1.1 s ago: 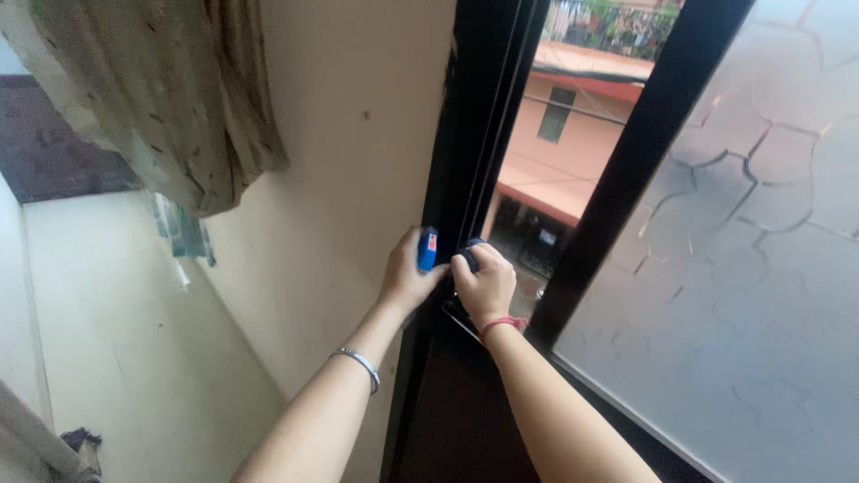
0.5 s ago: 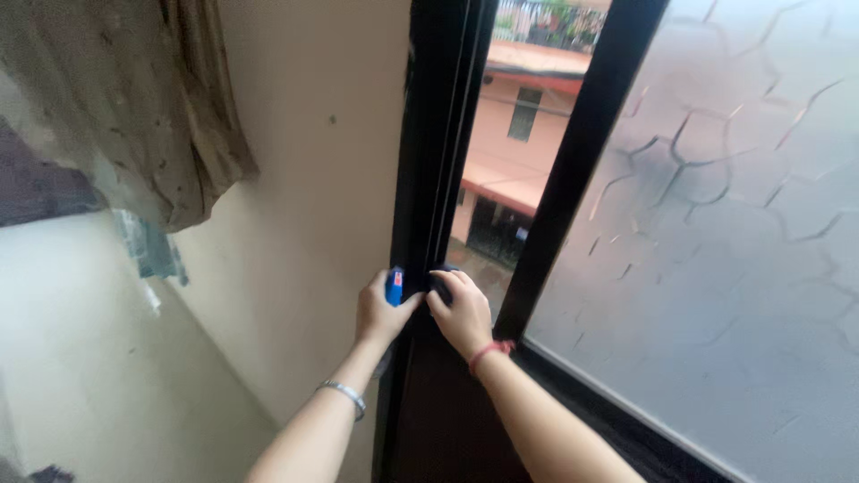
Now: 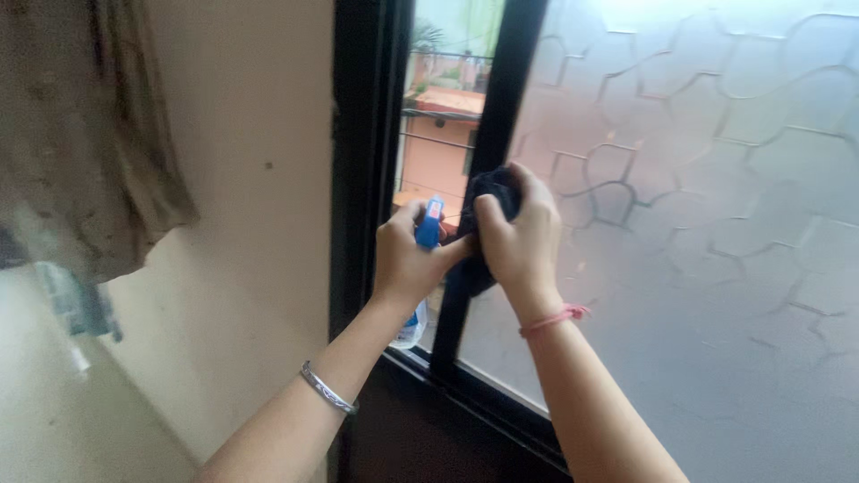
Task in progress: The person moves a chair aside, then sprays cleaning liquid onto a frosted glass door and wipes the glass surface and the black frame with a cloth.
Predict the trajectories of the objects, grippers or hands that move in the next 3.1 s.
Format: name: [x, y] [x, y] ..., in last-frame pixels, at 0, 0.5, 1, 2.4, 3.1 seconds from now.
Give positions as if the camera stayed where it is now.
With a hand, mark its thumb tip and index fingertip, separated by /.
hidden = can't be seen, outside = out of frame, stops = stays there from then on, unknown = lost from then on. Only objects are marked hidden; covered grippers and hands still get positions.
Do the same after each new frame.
clear spray bottle with blue nozzle: [420, 275] [441, 271] [420, 294] outside outside
dark navy cloth: [483, 228] [480, 233] [453, 224] outside outside
black-framed frosted glass sliding panel: [658, 221] [675, 231] [697, 280] [799, 340] [799, 340]
left hand: [475, 239]/[441, 232] [466, 228]/[452, 219] [435, 246]/[425, 238] outside outside
right hand: [490, 194]/[514, 161] [477, 216]/[501, 171] [444, 203]/[462, 154] outside unknown

